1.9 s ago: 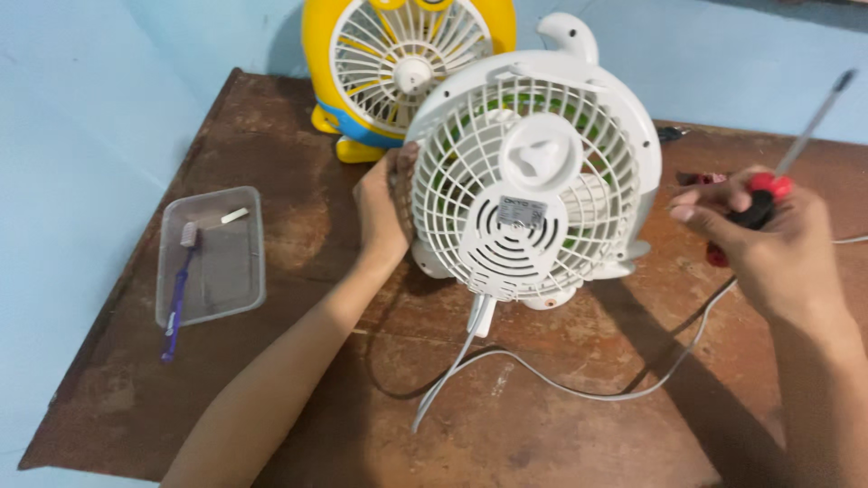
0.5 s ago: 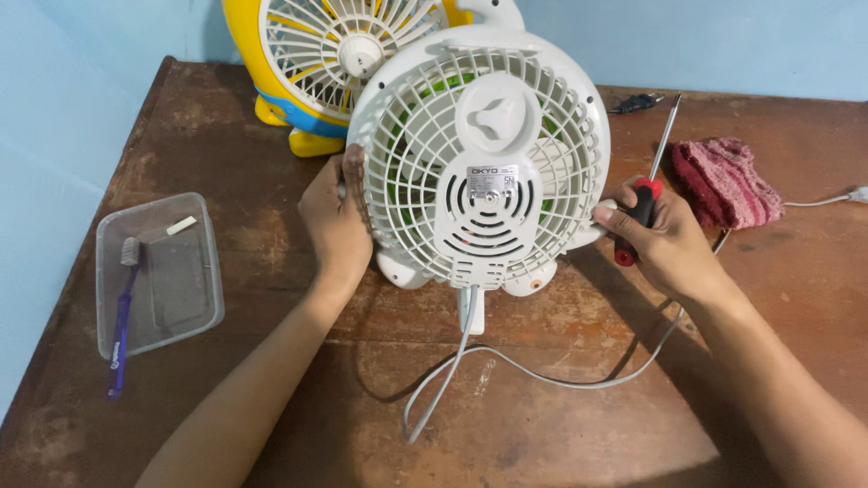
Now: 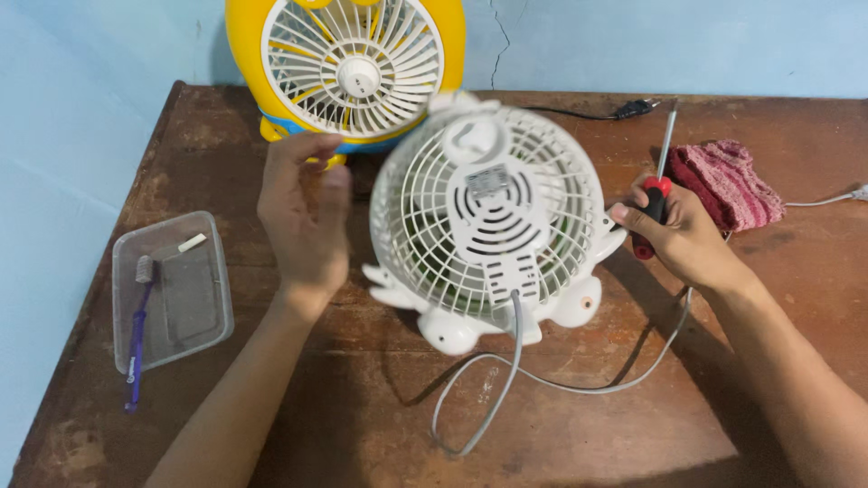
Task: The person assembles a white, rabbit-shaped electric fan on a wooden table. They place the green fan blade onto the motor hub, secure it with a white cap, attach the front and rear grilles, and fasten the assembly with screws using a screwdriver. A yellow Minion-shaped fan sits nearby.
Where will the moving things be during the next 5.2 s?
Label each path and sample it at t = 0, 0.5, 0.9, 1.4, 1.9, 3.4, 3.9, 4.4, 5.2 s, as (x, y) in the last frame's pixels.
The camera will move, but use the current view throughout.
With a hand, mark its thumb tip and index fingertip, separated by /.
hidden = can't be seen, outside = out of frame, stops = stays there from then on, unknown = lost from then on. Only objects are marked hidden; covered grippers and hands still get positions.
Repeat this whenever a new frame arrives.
white rabbit-shaped fan: (488, 220) (486, 235) (486, 254) stops
red and black screwdriver: (656, 188) (631, 199) (643, 206) (707, 183) (636, 214) (622, 210) (634, 205) stops
left hand: (342, 167)/(341, 148) (538, 232)/(526, 173) (555, 274)/(540, 202) (584, 284)/(587, 229) (586, 278)/(586, 223) (575, 276)/(572, 217) stops
right hand: (613, 212)/(639, 213) (600, 228)/(626, 229) (635, 249)/(646, 230) (712, 188)/(733, 147) (648, 233)/(646, 181) (647, 195)/(656, 187) (655, 184)/(672, 164) (641, 206)/(666, 184) (631, 208)/(664, 176)

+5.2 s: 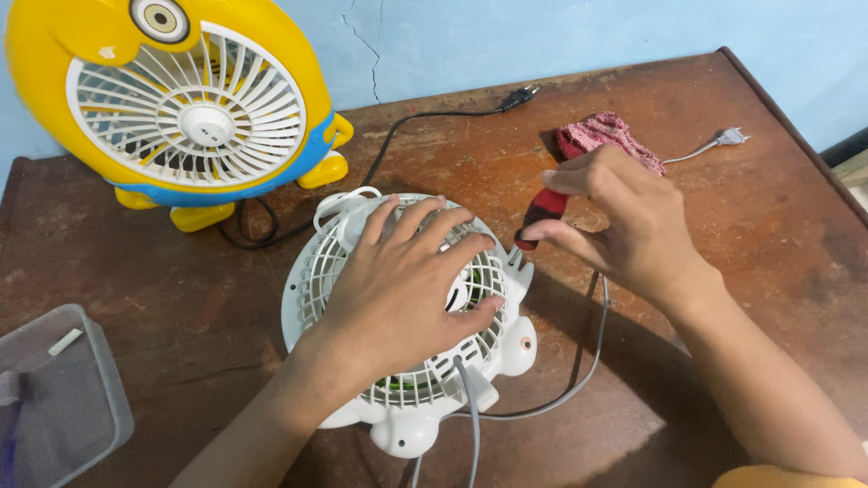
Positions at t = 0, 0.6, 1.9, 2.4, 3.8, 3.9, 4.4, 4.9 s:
red and black screwdriver: (536, 224) (531, 228) (532, 231) (535, 236) (545, 236) (534, 235) (548, 224) (550, 208)
left hand: (495, 309)/(482, 244) (500, 309)/(484, 241) (502, 313)/(490, 247) (503, 307)/(487, 248) (502, 303)/(480, 245) (500, 307)/(484, 244) (468, 322)/(436, 223) (492, 322)/(458, 225)
right hand: (535, 224)/(559, 186) (541, 221)/(563, 206) (556, 220)/(559, 211) (546, 222)/(566, 212) (518, 249)/(555, 205) (503, 252)/(519, 215) (523, 247)/(515, 242) (527, 230)/(518, 222)

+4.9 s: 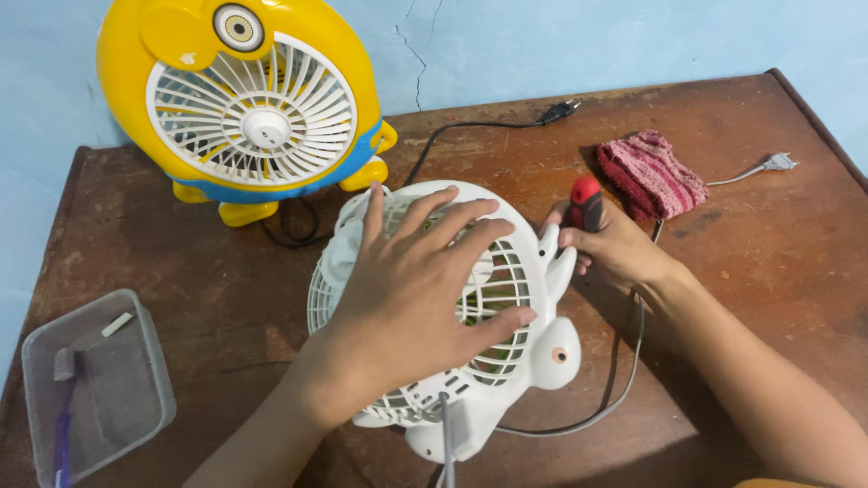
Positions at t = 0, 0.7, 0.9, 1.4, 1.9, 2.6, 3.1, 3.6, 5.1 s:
white rabbit-shaped fan: (434, 305) (445, 310) (451, 307) (450, 305) (444, 296) (446, 304) (461, 266) (477, 238) (450, 238)
red and black screwdriver: (586, 220) (604, 217) (615, 217) (612, 219) (603, 214) (569, 229) (598, 201) (634, 190) (674, 242)
left hand: (525, 326)/(497, 230) (576, 239)/(546, 240) (580, 228)/(552, 229) (569, 235)/(555, 225) (558, 210)/(551, 180) (535, 166)/(510, 159) (387, 177)/(351, 168) (384, 143)/(402, 135) (365, 136)/(374, 140)
right hand: (561, 240)/(551, 232) (589, 233)/(575, 225) (588, 229)/(573, 220) (588, 229)/(570, 208) (574, 220)/(560, 221) (540, 246)/(548, 246) (567, 206)/(561, 204) (610, 193)/(600, 186) (670, 264)/(711, 221)

